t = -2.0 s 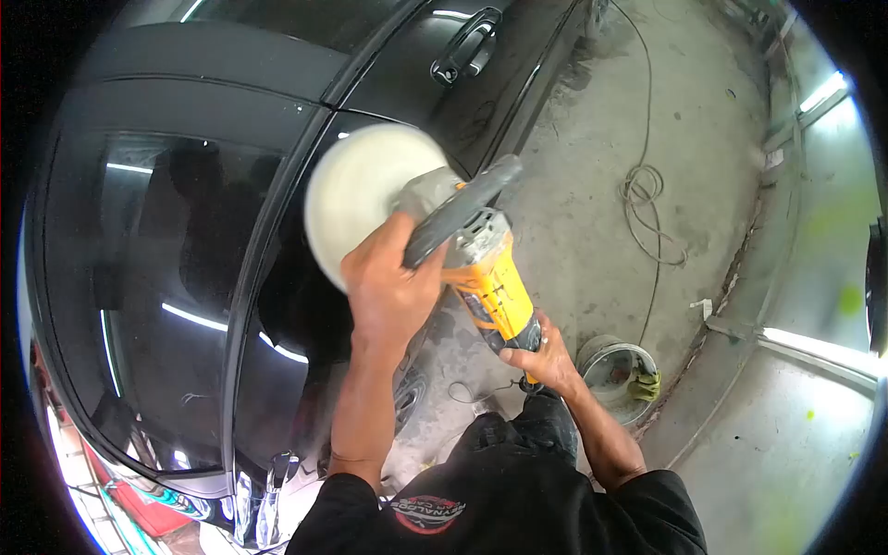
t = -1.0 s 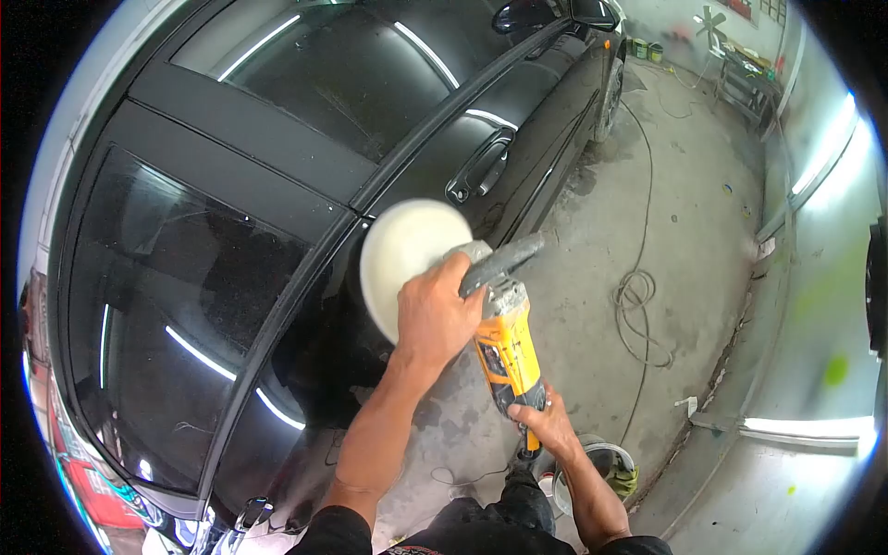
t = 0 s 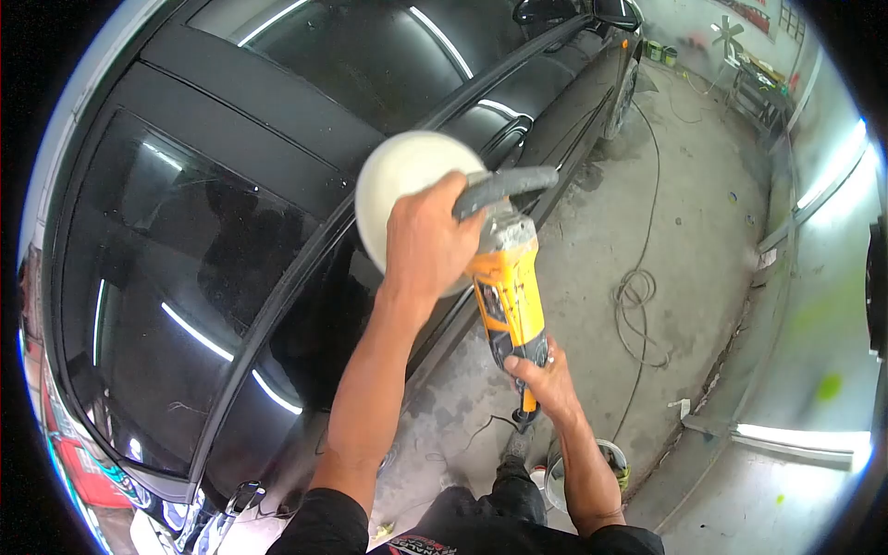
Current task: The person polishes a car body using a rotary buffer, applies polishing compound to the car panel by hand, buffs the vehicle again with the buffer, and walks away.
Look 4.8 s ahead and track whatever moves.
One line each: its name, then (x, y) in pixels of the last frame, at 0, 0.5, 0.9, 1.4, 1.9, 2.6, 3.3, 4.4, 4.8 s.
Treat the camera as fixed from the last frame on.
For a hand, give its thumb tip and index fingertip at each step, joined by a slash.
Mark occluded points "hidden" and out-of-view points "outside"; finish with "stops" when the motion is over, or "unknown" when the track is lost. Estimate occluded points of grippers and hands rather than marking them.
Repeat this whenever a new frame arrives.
yellow rotary buffer with white pad: (486, 233) (470, 368) (490, 345) (477, 365) (475, 382) (483, 380) (402, 482) (484, 349) (459, 374)
left hand: (481, 206)/(464, 198) (475, 376)/(468, 368) (507, 340)/(501, 328) (512, 347)/(510, 343) (501, 365)/(498, 358) (507, 356)/(504, 351) (416, 485)/(412, 471) (503, 345)/(486, 342) (458, 390)/(444, 392)
right hand: (509, 361)/(518, 338) (476, 459)/(481, 437) (485, 431)/(486, 416) (470, 442)/(459, 437) (477, 454)/(467, 454) (489, 443)/(482, 443) (419, 534)/(415, 522) (487, 428)/(490, 410) (478, 455)/(487, 426)

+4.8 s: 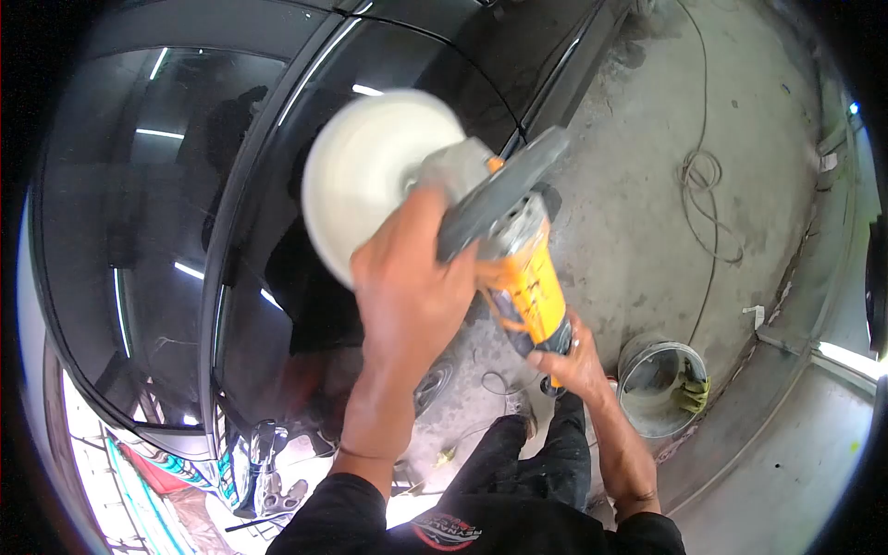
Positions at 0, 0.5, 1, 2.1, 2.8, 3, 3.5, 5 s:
yellow rotary buffer with white pad: (483, 215) (497, 140) (403, 349) (473, 262) (481, 337) (432, 407) (420, 439) (424, 367)
left hand: (471, 219)/(441, 220) (501, 134)/(465, 117) (365, 416)/(344, 415) (475, 297)/(459, 288) (506, 353)/(493, 334) (447, 425)/(436, 411) (431, 455)/(420, 448) (415, 418)/(400, 413)
right hand: (529, 356)/(542, 313) (557, 309)/(565, 273) (484, 446)/(506, 395) (490, 375)/(506, 338) (484, 423)/(484, 409) (454, 475)/(457, 454) (445, 497)/(449, 477) (450, 435)/(467, 404)

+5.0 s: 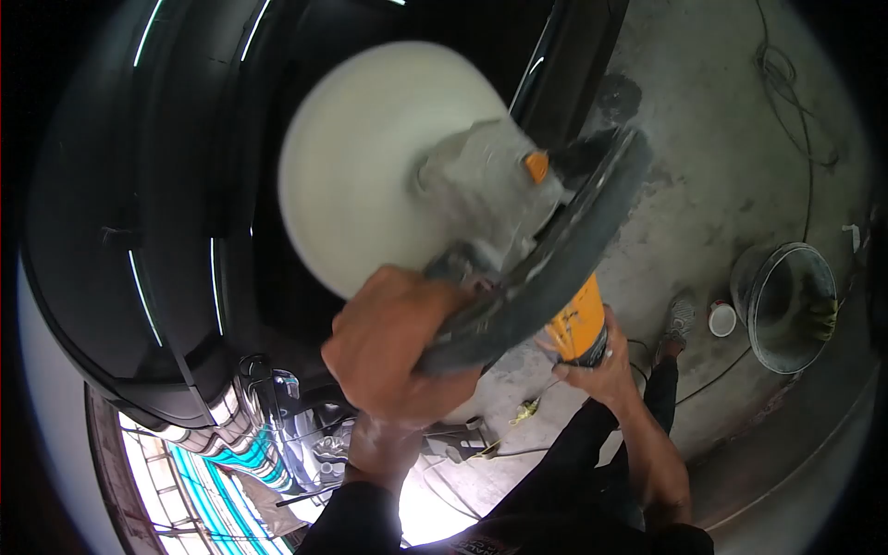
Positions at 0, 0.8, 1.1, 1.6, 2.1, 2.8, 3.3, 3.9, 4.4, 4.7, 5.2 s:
yellow rotary buffer with white pad: (502, 222) (508, 193) (509, 201) (466, 319) (533, 73) (438, 393) (510, 217) (521, 223) (581, 41) (490, 283) (434, 353)
left hand: (494, 310)/(452, 287) (500, 258)/(455, 233) (498, 282)/(458, 262) (431, 413)/(400, 405) (552, 79)/(508, 27) (423, 458)/(405, 451) (501, 276)/(480, 270) (543, 280)/(516, 269) (618, 39)/(573, 15) (486, 360)/(448, 361) (392, 471)/(350, 476)
right hand: (552, 370)/(576, 314) (565, 349)/(585, 296) (568, 355)/(588, 297) (546, 414)/(567, 348) (600, 286)/(612, 241) (521, 442)/(534, 387) (570, 350)/(585, 289) (583, 358)/(590, 301) (619, 240)/(628, 200) (553, 405)/(567, 343) (513, 470)/(533, 416)

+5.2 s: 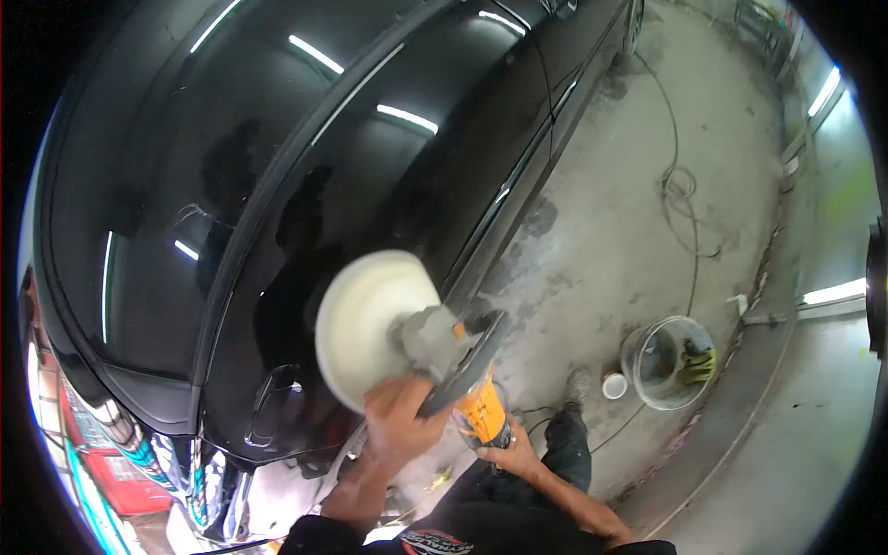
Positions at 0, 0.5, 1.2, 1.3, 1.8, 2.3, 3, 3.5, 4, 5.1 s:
yellow rotary buffer with white pad: (444, 358) (527, 182) (534, 171) (513, 224) (344, 393) (297, 424) (263, 498) (281, 517) (333, 494) (322, 469)
left hand: (446, 395)/(431, 394) (556, 181)/(547, 165) (589, 164)/(565, 149) (567, 234)/(536, 221) (308, 509)/(278, 500) (275, 515)/(264, 515) (250, 551)/(255, 553) outside (310, 540)/(300, 541) (295, 513)/(285, 512)
right hand: (476, 451)/(484, 418) (547, 326)/(550, 295) (559, 318)/(558, 291) (548, 360)/(547, 327) (464, 480)/(481, 414) (445, 482)/(448, 409) (365, 536)/(347, 484) (360, 549)/(353, 505) (401, 538)/(410, 503) (412, 536)/(430, 495)

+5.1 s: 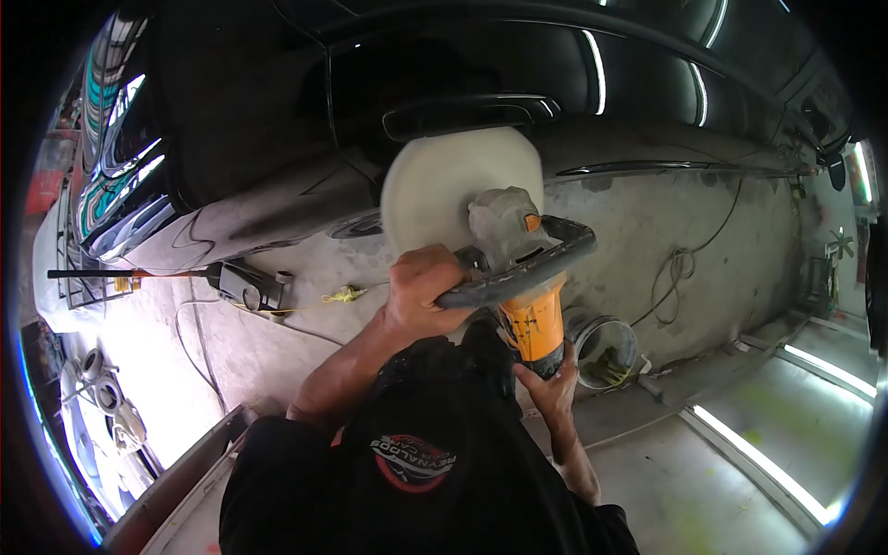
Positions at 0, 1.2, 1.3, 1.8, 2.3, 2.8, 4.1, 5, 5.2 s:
yellow rotary buffer with white pad: (506, 253) (512, 240) (517, 239) (504, 236) (505, 243) (605, 233) (551, 221) (635, 203) (552, 197)
left hand: (476, 291)/(463, 284) (485, 278)/(476, 270) (492, 276)/(483, 268) (477, 281)/(465, 277) (485, 281)/(478, 270) (604, 272)/(610, 258) (552, 283)/(553, 271) (630, 247)/(630, 246) (512, 274)/(498, 281)
right hand: (516, 365)/(554, 332) (532, 365)/(562, 340) (533, 363)/(565, 336) (535, 361)/(569, 325) (527, 363)/(560, 329) (594, 347)/(612, 325) (538, 355)/(568, 321) (599, 329)/(628, 291) (554, 344)/(596, 291)

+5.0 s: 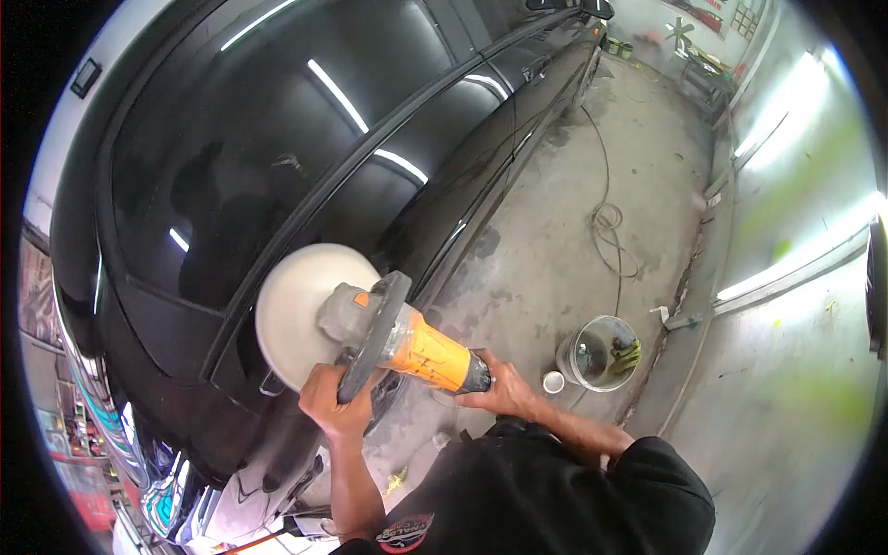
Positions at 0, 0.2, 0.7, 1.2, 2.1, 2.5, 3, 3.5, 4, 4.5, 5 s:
yellow rotary buffer with white pad: (372, 327) (316, 382) (328, 405) (382, 383) (416, 317) (450, 270) (466, 328) (468, 363) (456, 371) (451, 380) (441, 385)
left hand: (361, 371)/(348, 377) (309, 438)/(297, 446) (317, 460)/(311, 456) (384, 402)/(383, 401) (436, 330)/(429, 329) (463, 281)/(459, 280) (465, 338)/(459, 330) (477, 378)/(468, 375) (467, 387)/(462, 385) (462, 396)/(454, 394) (456, 401)/(446, 398)
right hand: (460, 400)/(471, 351) (421, 438)/(429, 383) (392, 474)/(409, 434) (414, 440)/(419, 416) (442, 377)/(439, 360) (464, 339)/(463, 324) (491, 383)/(500, 378) (551, 390)/(556, 374) (550, 402)/(555, 394) (543, 393)/(552, 383) (512, 288)/(495, 286)

